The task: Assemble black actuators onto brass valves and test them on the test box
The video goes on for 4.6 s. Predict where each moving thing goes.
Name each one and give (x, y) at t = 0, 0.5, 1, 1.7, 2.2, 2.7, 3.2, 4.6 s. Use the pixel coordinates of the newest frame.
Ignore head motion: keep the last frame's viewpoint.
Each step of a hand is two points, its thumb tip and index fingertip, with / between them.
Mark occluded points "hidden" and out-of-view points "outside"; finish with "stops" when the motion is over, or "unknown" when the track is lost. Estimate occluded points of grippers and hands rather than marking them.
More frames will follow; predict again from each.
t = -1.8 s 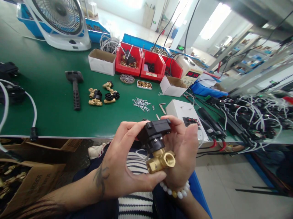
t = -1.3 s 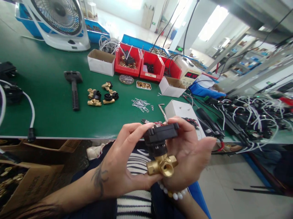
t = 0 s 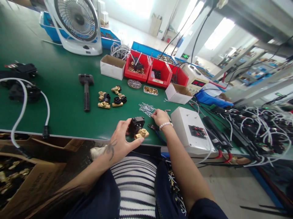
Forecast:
black actuator with brass valve: (138, 128) (139, 130) (147, 141) (146, 142) (142, 131) (140, 131) (140, 132) (141, 134)
small metal retaining clip: (152, 115) (155, 114) (152, 135) (148, 138) hidden hidden hidden hidden
blue-handled pliers: (156, 131) (156, 131) hidden hidden (157, 131) (159, 135) (181, 129) (159, 137)
left hand: (142, 137)/(134, 119) (142, 140)/(135, 119) (149, 155)/(144, 124) (149, 156)/(145, 126) (145, 142)/(139, 121) (142, 141)/(138, 120) (142, 142)/(140, 121) (143, 145)/(142, 122)
right hand: (151, 115)/(152, 116) (156, 114)/(153, 115) (158, 132)/(154, 130) (157, 135)/(151, 140) (158, 137)/(159, 129) (162, 140)/(163, 132) (172, 129)/(171, 124) (167, 136)/(164, 133)

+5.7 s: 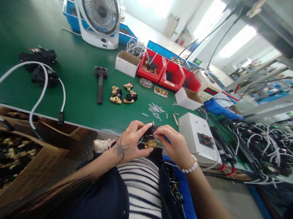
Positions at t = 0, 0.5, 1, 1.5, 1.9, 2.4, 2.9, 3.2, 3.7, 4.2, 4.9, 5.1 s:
black actuator with brass valve: (149, 136) (131, 116) (135, 118) (140, 120) (150, 129) stops
dark gray mallet: (101, 82) (101, 82) (127, 88) (174, 100) (175, 137) (186, 138) (230, 132) (185, 137) (245, 135) (188, 137) (206, 138) (189, 137)
left hand: (149, 146)/(152, 124) (135, 124)/(131, 108) (143, 136)/(140, 111) (146, 132)/(140, 111) (152, 139)/(149, 118) (152, 139)/(150, 118) stops
right hand: (156, 133)/(153, 137) (125, 97)/(123, 89) unknown

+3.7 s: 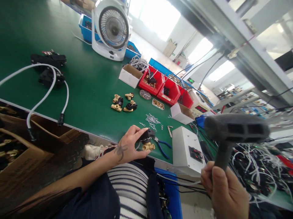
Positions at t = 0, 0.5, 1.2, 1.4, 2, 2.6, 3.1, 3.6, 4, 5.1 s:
black actuator with brass valve: (147, 139) (147, 140) (147, 140) (147, 140) (145, 141) (148, 141) (145, 141) (148, 142) (149, 142) (151, 146)
dark gray mallet: (226, 152) (180, 151) (195, 153) (181, 150) (165, 151) (204, 151) (165, 152) (179, 151) (181, 152) (156, 131)
left hand: (147, 149)/(148, 129) (148, 149)/(149, 129) (148, 150)/(149, 129) (148, 149)/(149, 129) (148, 150)/(149, 130) (149, 151)/(150, 130) (150, 151)/(150, 131) (150, 152)/(150, 131) (150, 152)/(151, 131) (151, 156)/(148, 148)
right hand: (199, 164)/(193, 169) (185, 165)/(185, 172) (186, 165)/(185, 172) (181, 166)/(182, 173) (175, 165)/(179, 175) (183, 161)/(184, 172) (173, 164)/(178, 175) (175, 163)/(180, 174) (176, 162)/(179, 173) (149, 147)/(152, 135)

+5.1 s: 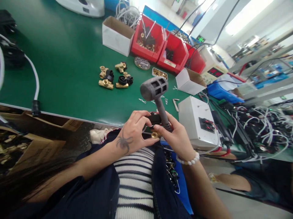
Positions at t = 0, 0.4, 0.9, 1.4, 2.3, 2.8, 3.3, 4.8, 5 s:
black actuator with brass valve: (155, 124) (155, 124) (155, 123) (155, 122) (154, 120) (152, 118) (149, 116) (168, 138) (169, 140)
dark gray mallet: (160, 105) (163, 104) (163, 103) (168, 107) (204, 135) (124, 96) (86, 77) stops
right hand: (153, 125)/(155, 111) (153, 124)/(155, 113) (153, 123)/(155, 114) (173, 122)/(168, 119) (191, 143)/(189, 147) (126, 113)/(121, 94) (142, 106)/(149, 88) (195, 103)/(196, 102) (196, 103)/(196, 102)

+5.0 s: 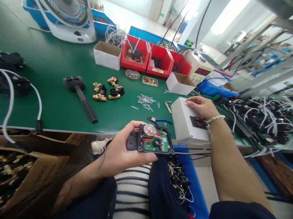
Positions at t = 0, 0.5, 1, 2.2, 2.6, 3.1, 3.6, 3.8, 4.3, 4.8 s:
black actuator with brass valve: (152, 139) (156, 145) (155, 147) (156, 147) (150, 138) (149, 136) (148, 135) (148, 138) stops
left hand: (157, 158)/(151, 130) (161, 167)/(155, 133) (164, 169)/(154, 135) (160, 161)/(153, 127) (146, 124)/(155, 127) (145, 124)/(155, 125) (138, 119)/(151, 124) (138, 119)/(155, 128) (144, 130)/(157, 137) (139, 123)/(155, 135)
right hand: (185, 103)/(186, 102) (186, 102)/(186, 102) (187, 102)/(187, 103) (190, 94)/(190, 105) (190, 94)/(189, 105) (191, 95)/(189, 104) (190, 94)/(189, 105) stops

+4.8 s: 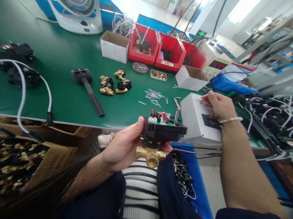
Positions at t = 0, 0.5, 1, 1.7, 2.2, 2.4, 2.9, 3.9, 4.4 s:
black actuator with brass valve: (158, 136) (164, 138) (167, 142) (163, 134) (166, 142) (167, 142) (156, 129) (127, 139) (148, 127)
left hand: (150, 119)/(169, 133) (149, 121)/(165, 118) (151, 129)/(165, 118) (148, 121)/(164, 118) (148, 125)/(165, 117) (148, 125)/(165, 118) (139, 116)/(166, 123) (140, 109)/(151, 130) (137, 112)/(153, 115)
right hand: (206, 88)/(201, 100) (204, 90)/(201, 99) (202, 97)/(202, 99) (201, 97)/(202, 99) (200, 98)/(202, 99) (201, 98)/(202, 99) (200, 98)/(202, 100) (197, 99)/(198, 100) (229, 96)/(232, 93)

